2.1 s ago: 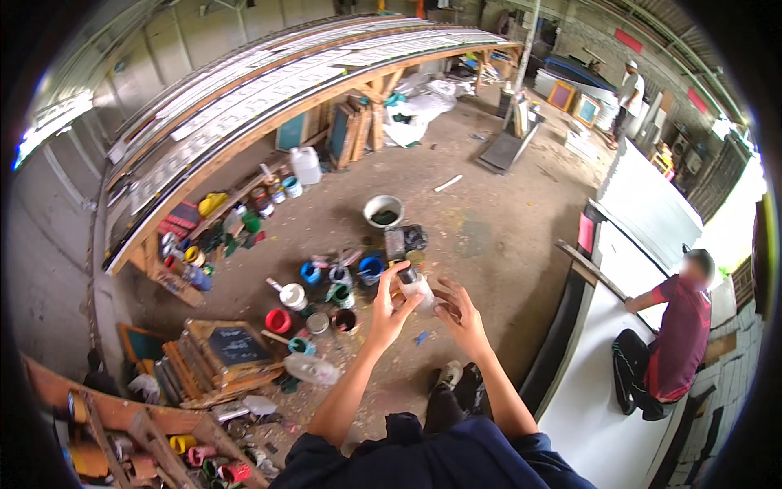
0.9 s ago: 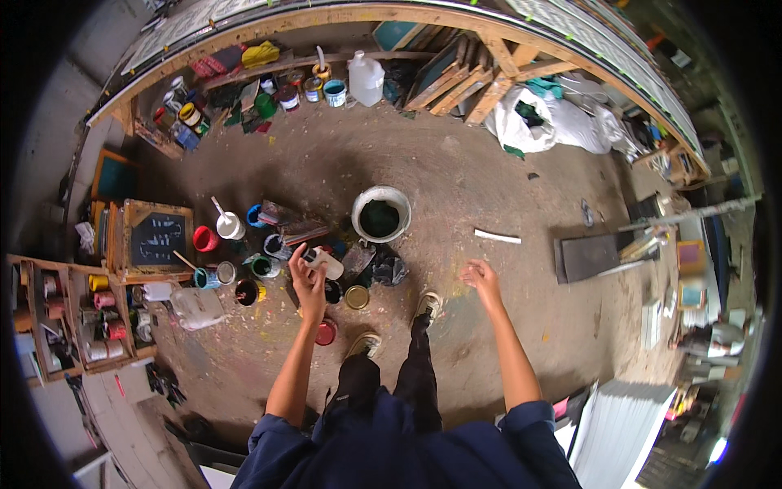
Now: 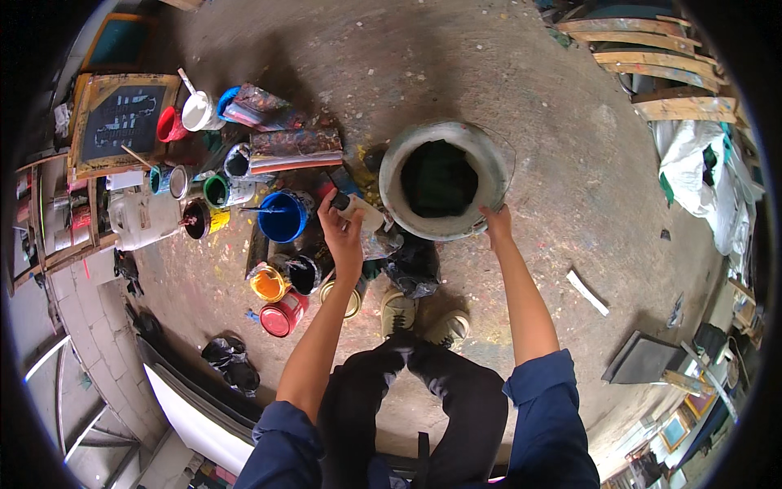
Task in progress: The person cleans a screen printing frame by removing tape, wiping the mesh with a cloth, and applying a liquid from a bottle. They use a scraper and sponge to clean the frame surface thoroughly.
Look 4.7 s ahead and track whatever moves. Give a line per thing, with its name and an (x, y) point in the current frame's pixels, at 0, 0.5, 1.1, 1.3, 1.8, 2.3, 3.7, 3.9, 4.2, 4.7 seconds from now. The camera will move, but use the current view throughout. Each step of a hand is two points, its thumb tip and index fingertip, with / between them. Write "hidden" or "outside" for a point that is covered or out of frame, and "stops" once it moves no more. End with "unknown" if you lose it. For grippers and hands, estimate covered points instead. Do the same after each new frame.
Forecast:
small clear bottle with black cap: (358, 211) (378, 253) (662, 483) outside outside (675, 483) (696, 447) (692, 449) (682, 460) (656, 480)
grey bucket with green rags: (444, 180) (553, 255) outside outside outside outside (674, 463) (671, 464) (659, 475) (646, 483)
left hand: (361, 210)/(334, 190) (379, 270)/(328, 221) unknown
right hand: (478, 203)/(489, 199) (580, 297)/(590, 279) outside outside outside outside (662, 476)/(661, 476) (660, 474)/(658, 474) (653, 481)/(650, 482) (651, 482)/(646, 483)

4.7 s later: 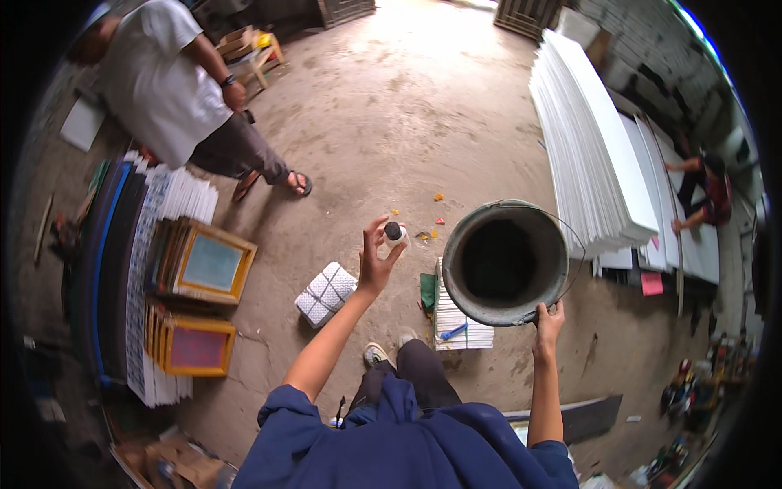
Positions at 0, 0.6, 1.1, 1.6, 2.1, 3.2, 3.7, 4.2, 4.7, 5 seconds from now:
small clear bottle with black cap: (393, 233) (426, 196) (438, 173) (434, 203) stops
grey bucket with green rags: (505, 263) (504, 233) (490, 202) (474, 214) stops
screen printing frame with yellow-green mesh: (537, 449) (537, 449) (537, 449) (537, 449) (537, 449) (537, 449) (537, 449) (537, 449) (541, 449) (560, 447)
left hand: (406, 244)/(385, 216) (431, 197)/(425, 183) (440, 172)/(439, 163) (434, 203)/(437, 196) (433, 204)/(439, 191) (437, 232)/(451, 223) (471, 331)/(477, 332) (545, 423)/(549, 424) (553, 413)/(555, 415) (553, 405)/(555, 406)
right hand: (539, 302)/(549, 293) (516, 274)/(529, 285) (497, 235)/(508, 251) (476, 241)/(485, 255) (478, 238)/(484, 257) (353, 382)/(356, 382) (383, 450)/(387, 450) (502, 480)/(504, 481) (515, 471)/(512, 476) (549, 459)/(549, 464)

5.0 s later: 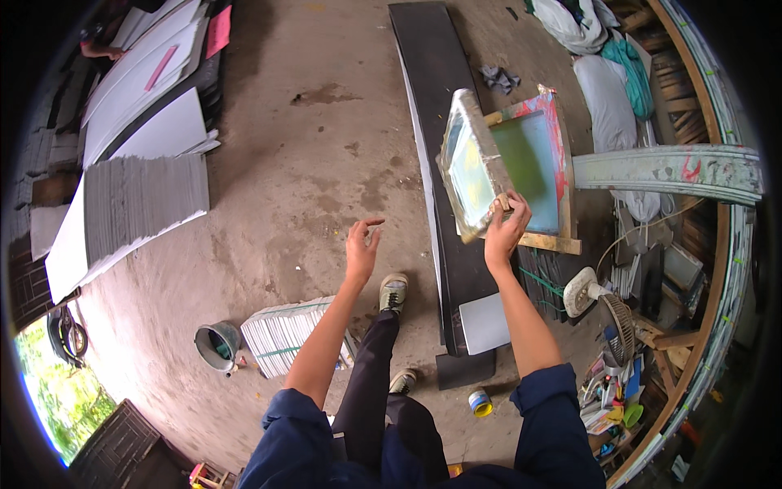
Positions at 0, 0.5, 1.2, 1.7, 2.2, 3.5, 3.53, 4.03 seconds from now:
screen printing frame with yellow-green mesh: (473, 166) (444, 376) (429, 475) (315, 453) (241, 432) (284, 359) (285, 357) (292, 345)
blue utility knife: (328, 358) (328, 358) (328, 358) (328, 358) (328, 358) (328, 358) (328, 358) (328, 338)
left hand: (378, 230)/(381, 221) (284, 372)/(279, 317) outside (227, 464)/(230, 444) (216, 448)/(220, 439) (257, 373)/(258, 370) (257, 371)/(259, 368) (267, 360)/(263, 353)
right hand: (496, 203)/(508, 201) (561, 462)/(570, 453) outside/(530, 481) outside/(380, 481) (256, 457)/(262, 437) (338, 364)/(339, 358) (337, 361)/(337, 355) (339, 339)/(331, 330)

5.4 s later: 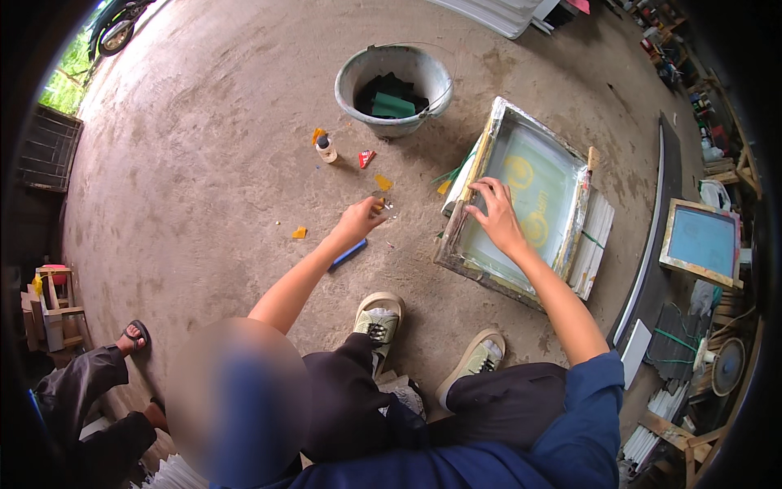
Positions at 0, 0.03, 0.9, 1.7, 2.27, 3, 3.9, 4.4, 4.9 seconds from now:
screen printing frame with yellow-green mesh: (519, 202) (519, 202) (517, 199) (519, 209) (515, 203) (531, 208) (561, 249) (523, 181) (521, 209)
yellowish tape strip: hidden hidden (495, 164) (498, 145) (482, 147) (524, 111) (712, 262) hidden hidden
left hand: (385, 220)/(380, 206) (394, 217)/(390, 204) (457, 232)/(461, 190) (452, 217)/(449, 188) (465, 202)/(474, 165) (488, 171)/(471, 145) (560, 208)/(534, 182) (439, 104)/(441, 122) (479, 137)/(467, 149)
right hand: (467, 209)/(473, 189) (466, 208)/(472, 188) (514, 163)/(519, 163) (548, 203)/(551, 201) (493, 148)/(497, 148) (542, 102)/(543, 107) (720, 276)/(719, 271) (624, 271)/(618, 274) (555, 287)/(562, 288)

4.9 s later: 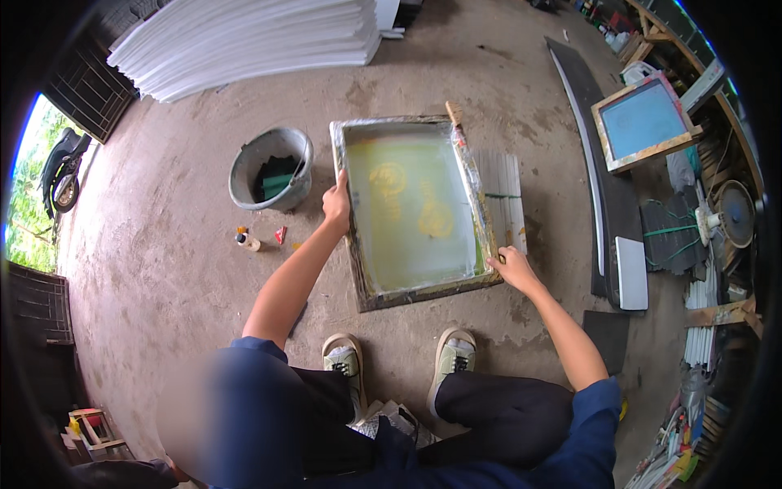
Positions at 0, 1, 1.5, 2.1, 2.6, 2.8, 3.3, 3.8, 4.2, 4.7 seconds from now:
screen printing frame with yellow-green mesh: (413, 210) (396, 212) (396, 212) (396, 204) (399, 201) (400, 202) (408, 200) (407, 206) (411, 208) (397, 207)
yellowish tape strip: hidden (342, 254) (230, 289) stops
whitish clear tape strip: hidden hidden hidden hidden hidden hidden hidden (387, 271) (401, 278) (441, 256)
left hand: (346, 173)/(351, 186) (318, 269)/(321, 255) (317, 275)/(316, 266) (375, 282)/(363, 260) (377, 282)/(365, 257) (377, 283)/(366, 260) (374, 257)/(368, 257) (371, 264)/(364, 266) (371, 266)/(363, 264) (360, 268)/(344, 267)
right hand: (488, 259)/(501, 256) (373, 254)/(367, 238) (440, 262)/(441, 252) (382, 275)/(385, 272) (387, 268)/(391, 266) (395, 263)/(397, 261) (390, 267)/(396, 261) (389, 268)/(392, 268) (400, 264)/(404, 268) (456, 226)/(457, 235)

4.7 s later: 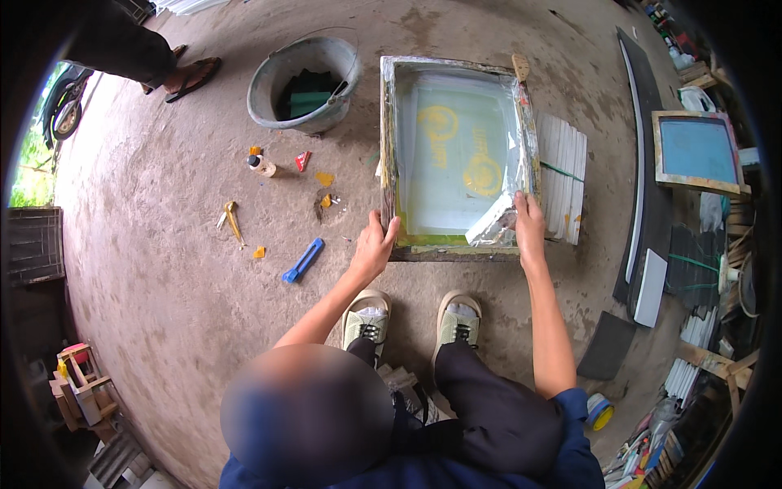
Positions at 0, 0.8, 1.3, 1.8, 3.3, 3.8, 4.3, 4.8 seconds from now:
whitish clear tape strip: (491, 221) (546, 224) (559, 234) (506, 257) (474, 199) (283, 191) (301, 205) (280, 228)
left hand: (399, 217)/(377, 211) (430, 263)/(443, 238) (423, 263)/(435, 236) (431, 266)/(449, 245) (474, 242)/(484, 186) (270, 214)/(268, 202) (293, 219)/(290, 211) (327, 189)/(319, 190)
right hand: (517, 193)/(512, 202) (583, 208)/(578, 214) (608, 215)/(595, 211) (508, 266)/(520, 258) (462, 229)/(509, 190) (474, 211)/(484, 193) (517, 214)/(521, 208) (523, 212)/(553, 202)

